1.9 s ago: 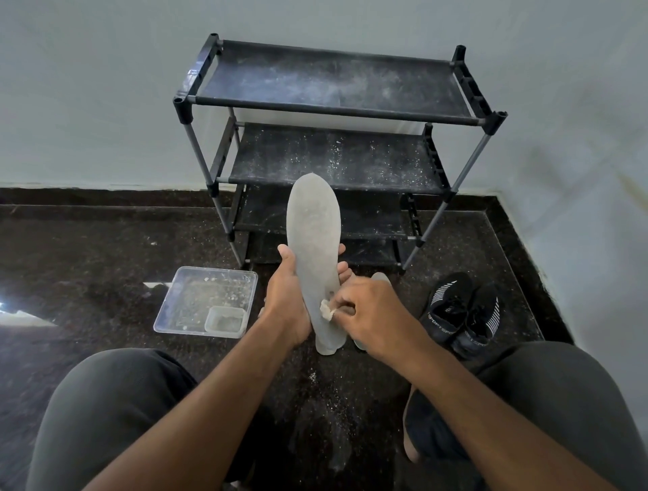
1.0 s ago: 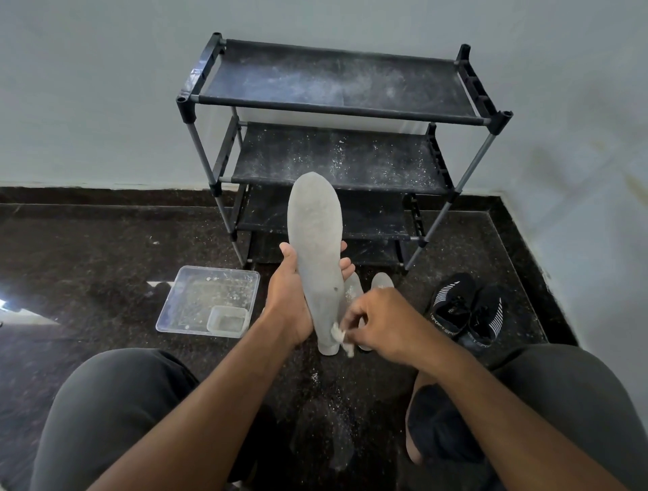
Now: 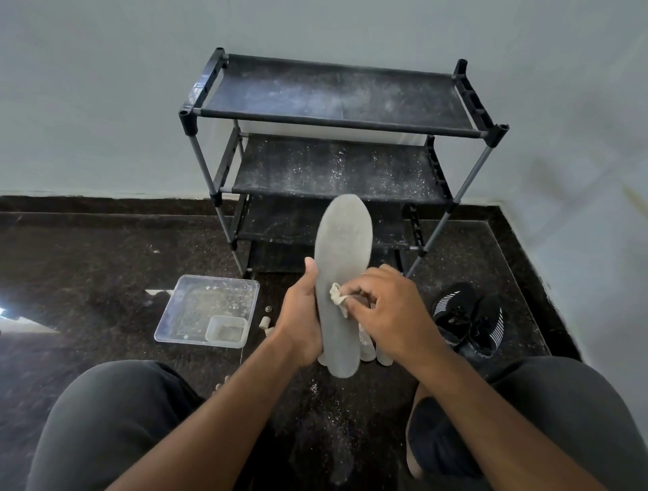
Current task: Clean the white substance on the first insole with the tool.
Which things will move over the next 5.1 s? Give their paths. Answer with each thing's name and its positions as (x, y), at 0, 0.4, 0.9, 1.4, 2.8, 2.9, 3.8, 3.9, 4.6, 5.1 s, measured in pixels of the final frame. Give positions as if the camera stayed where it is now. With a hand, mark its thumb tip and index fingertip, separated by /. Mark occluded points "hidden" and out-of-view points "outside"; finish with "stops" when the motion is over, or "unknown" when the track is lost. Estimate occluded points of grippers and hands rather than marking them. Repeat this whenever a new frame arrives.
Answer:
grey insole with rounded toe: (341, 283) (344, 289) (351, 308) (355, 320) (365, 330) (360, 330) (359, 342) (354, 337) (363, 343) (354, 337)
small crumpled white cloth: (337, 296) (345, 316) (346, 293) (339, 301) (378, 269) (357, 282) (351, 283) (348, 287) (373, 274) (346, 310)
left hand: (309, 258)/(356, 274) (311, 264)/(360, 279) (332, 272)/(372, 283) (336, 276)/(372, 286) (352, 291)/(390, 299) (352, 291)/(388, 302) (351, 296)/(386, 305) (349, 293)/(382, 300) (361, 289)/(392, 304) (337, 272)/(379, 289)
right hand: (340, 298)/(346, 305) (342, 312)/(351, 323) (346, 294)/(354, 309) (338, 307)/(343, 321) (378, 265)/(377, 262) (356, 284)/(356, 291) (353, 286)/(347, 292) (348, 289)/(345, 294) (374, 272)/(371, 277) (344, 301)/(348, 315)

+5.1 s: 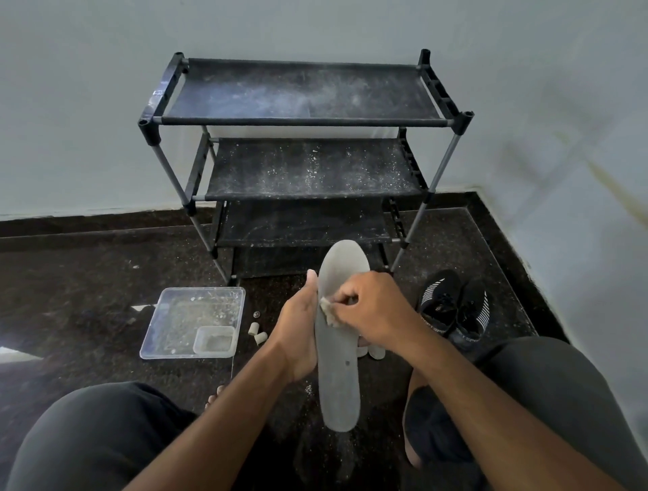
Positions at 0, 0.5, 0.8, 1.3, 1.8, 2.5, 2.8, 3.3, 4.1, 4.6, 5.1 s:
small crumpled white cloth: (327, 310) (326, 307) (323, 307) (336, 272) (342, 267) (335, 277) (353, 263) (341, 274) (332, 285) (331, 280) (347, 268)
left hand: (315, 272)/(359, 286) (306, 272)/(351, 285) (308, 273)/(352, 288) (322, 276)/(362, 291) (331, 277)/(370, 297) (323, 274)/(361, 290) (322, 275)/(361, 289) (314, 273)/(354, 287) (312, 272)/(354, 288) (318, 274)/(354, 290) (312, 272)/(355, 290)
right hand: (324, 301)/(329, 315) (325, 310)/(321, 297) (322, 304)/(322, 302) (341, 279)/(338, 265) (351, 267)/(347, 259) (339, 280)/(335, 275) (356, 264)/(357, 270) (342, 272)/(345, 283) (335, 285)/(337, 295) (335, 282)/(338, 293) (352, 266)/(353, 271)

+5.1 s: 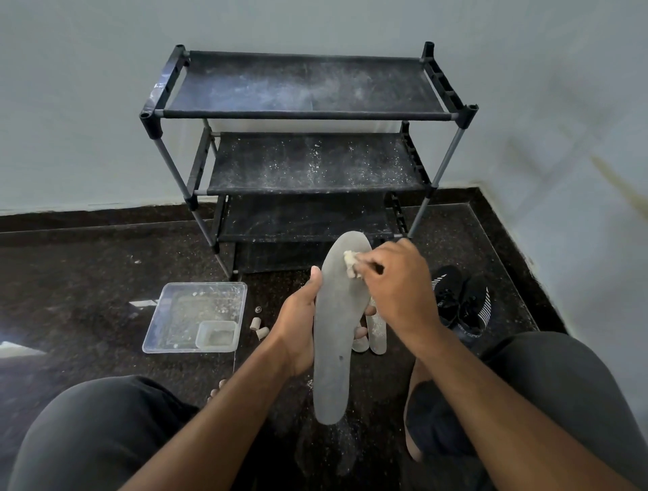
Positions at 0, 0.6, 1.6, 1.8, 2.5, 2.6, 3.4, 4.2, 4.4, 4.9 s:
grey insole with rounded toe: (336, 326) (334, 324) (331, 330) (333, 333) (335, 336) (337, 335) (335, 336) (338, 313) (331, 312) (329, 310)
small crumpled white cloth: (350, 262) (343, 270) (352, 287) (359, 265) (351, 266) (370, 252) (339, 270) (340, 270) (327, 287) (323, 287)
left hand: (316, 267)/(358, 285) (312, 266)/(354, 283) (314, 266)/(360, 286) (323, 266)/(369, 286) (331, 269)/(376, 293) (333, 270)/(378, 295) (320, 268)/(366, 289) (328, 270)/(362, 285) (322, 267)/(361, 282) (320, 265)/(360, 279)
right hand: (355, 260)/(356, 265) (346, 271)/(349, 276) (356, 281)/(357, 288) (372, 261)/(368, 265) (362, 263)/(358, 263) (381, 251)/(377, 250) (351, 270)/(347, 277) (345, 269)/(346, 259) (330, 284)/(330, 287) (326, 288)/(323, 286)

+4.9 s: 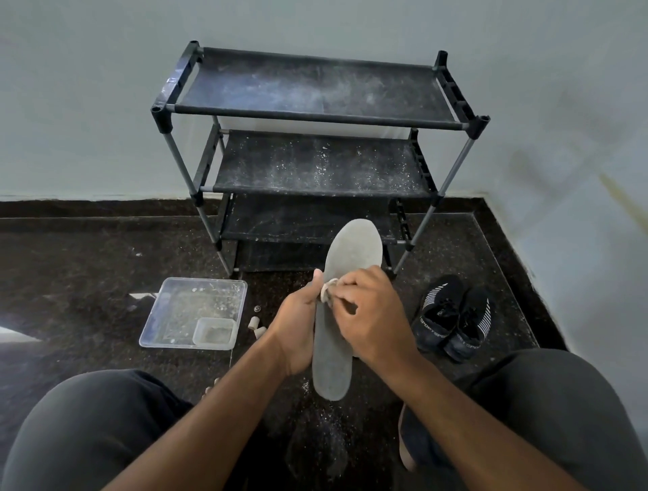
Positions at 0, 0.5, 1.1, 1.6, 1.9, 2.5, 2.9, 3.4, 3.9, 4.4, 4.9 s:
grey insole with rounded toe: (331, 314) (338, 316) (335, 287) (342, 278) (336, 277) (305, 256) (304, 259) (314, 265) (326, 268) (319, 271) (326, 277)
small crumpled white cloth: (327, 291) (331, 295) (308, 319) (322, 301) (318, 311) (316, 330) (315, 323) (323, 310) (329, 291) (312, 309) (325, 298)
left hand: (324, 268)/(364, 285) (328, 270)/(368, 284) (316, 261)/(354, 280) (314, 261)/(359, 279) (308, 255)/(359, 277) (277, 245)/(341, 257) (276, 249)/(336, 258) (282, 250)/(339, 263) (295, 256)/(349, 271) (284, 252)/(338, 271) (295, 255)/(339, 271)
right hand: (330, 292)/(327, 289) (334, 291)/(330, 283) (313, 314)/(312, 312) (323, 298)/(321, 303) (315, 310)/(315, 313) (316, 325)/(319, 329) (315, 320)/(318, 323) (322, 306)/(325, 312) (331, 288)/(333, 292) (314, 307)/(316, 308) (329, 295)/(333, 304)

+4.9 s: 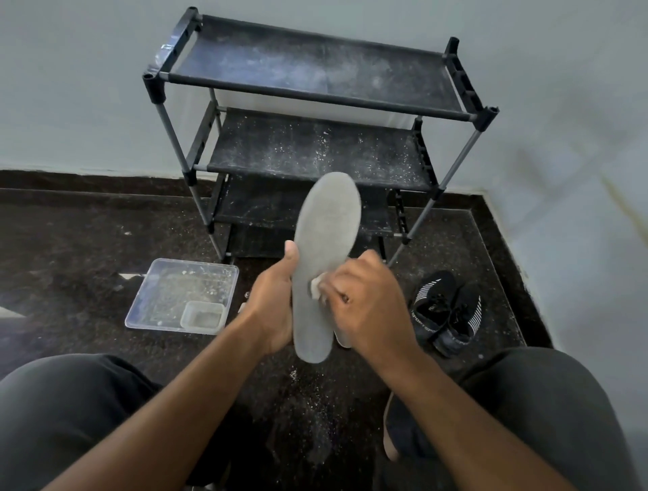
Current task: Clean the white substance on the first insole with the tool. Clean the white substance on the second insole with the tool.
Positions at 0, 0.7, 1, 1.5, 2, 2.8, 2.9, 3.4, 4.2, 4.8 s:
grey insole with rounded toe: (320, 265) (325, 287) (326, 290) (325, 288) (327, 301) (329, 315) (323, 315) (317, 303) (288, 323) (286, 331)
small crumpled white cloth: (318, 286) (322, 274) (330, 274) (322, 288) (346, 265) (357, 253) (328, 271) (345, 294) (287, 313) (287, 323)
left hand: (289, 240)/(334, 260) (302, 247)/(343, 263) (316, 259)/(347, 269) (318, 261)/(335, 272) (328, 257)/(361, 280) (326, 256)/(368, 292) (322, 256)/(363, 285) (283, 265)/(321, 289) (258, 282)/(272, 293) (275, 308)/(271, 303)
right hand: (323, 283)/(326, 293) (328, 273)/(331, 270) (338, 267)/(339, 267) (329, 281)/(330, 284) (344, 263)/(351, 261) (361, 253)/(357, 257) (333, 273)/(329, 275) (348, 283)/(343, 280) (289, 310)/(287, 311) (288, 313)/(290, 312)

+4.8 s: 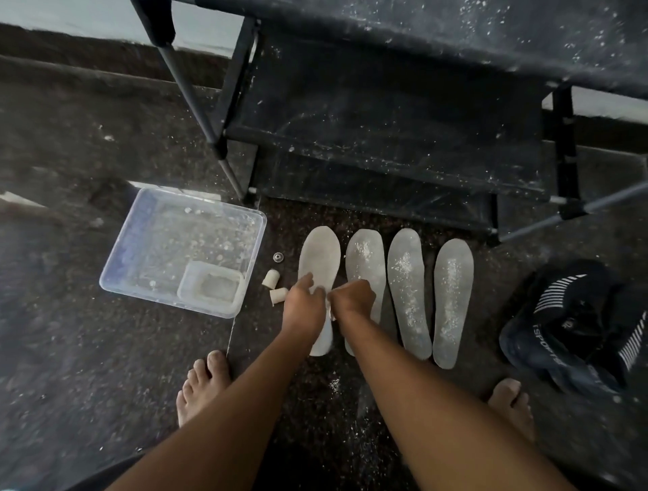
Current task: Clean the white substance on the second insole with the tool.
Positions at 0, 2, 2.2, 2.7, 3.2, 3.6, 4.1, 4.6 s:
grey insole with rounded toe: (319, 283) (300, 282) stops
grey insole with flat-cut toe: (366, 275) (377, 291) (379, 290) (405, 281) hidden hidden hidden hidden
small crumpled white cloth: (331, 309) (376, 306) (378, 305) (395, 288) (497, 311) outside hidden outside
left hand: (318, 292)/(311, 278) (341, 286)/(350, 286) (348, 287)/(359, 289) (361, 254)/(375, 266) (413, 223)/(478, 286) (523, 379)/(636, 383) (521, 334)/outside outside
right hand: (334, 294)/(337, 291) (386, 296)/(386, 297) (384, 294)/(383, 296) (400, 283)/(399, 278) (507, 303)/(503, 295) outside unknown

